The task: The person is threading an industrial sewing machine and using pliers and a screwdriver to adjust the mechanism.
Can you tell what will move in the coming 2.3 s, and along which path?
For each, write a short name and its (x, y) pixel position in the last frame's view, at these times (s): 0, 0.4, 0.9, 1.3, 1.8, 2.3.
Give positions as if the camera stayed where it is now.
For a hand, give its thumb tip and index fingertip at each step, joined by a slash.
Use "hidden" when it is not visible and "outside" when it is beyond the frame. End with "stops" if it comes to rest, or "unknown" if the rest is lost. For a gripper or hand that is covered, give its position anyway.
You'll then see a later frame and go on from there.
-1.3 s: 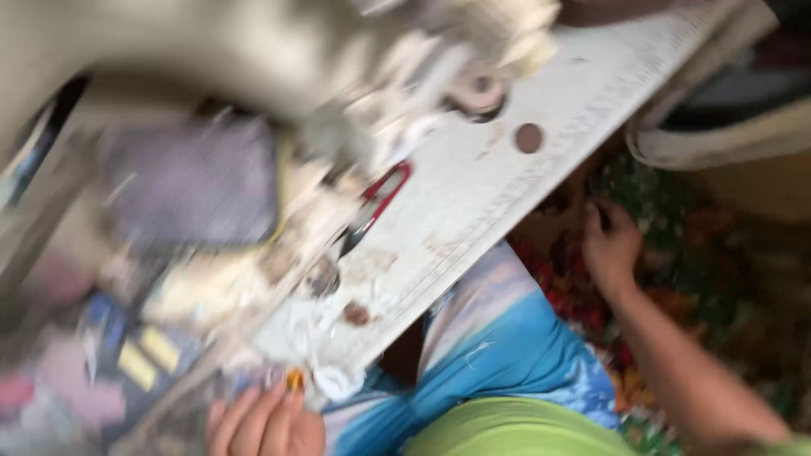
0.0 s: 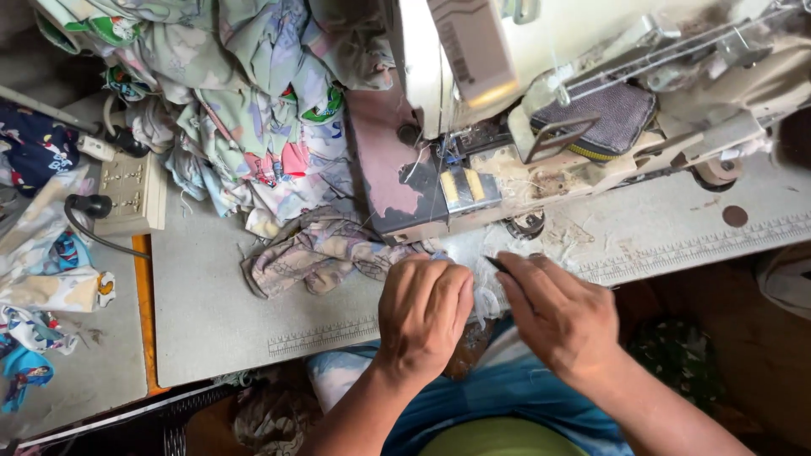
metal tweezers: (503, 267) (576, 228) (572, 226) (570, 224) stops
left hand: (469, 272)/(467, 275) (442, 187)/(448, 194) (455, 188)/(454, 195) (436, 196)/(437, 201) (432, 164)/(452, 161) (450, 154)/(444, 168)
right hand: (503, 275)/(503, 256) (581, 238)/(572, 220) (577, 233)/(573, 216) (577, 232)/(576, 215) stops

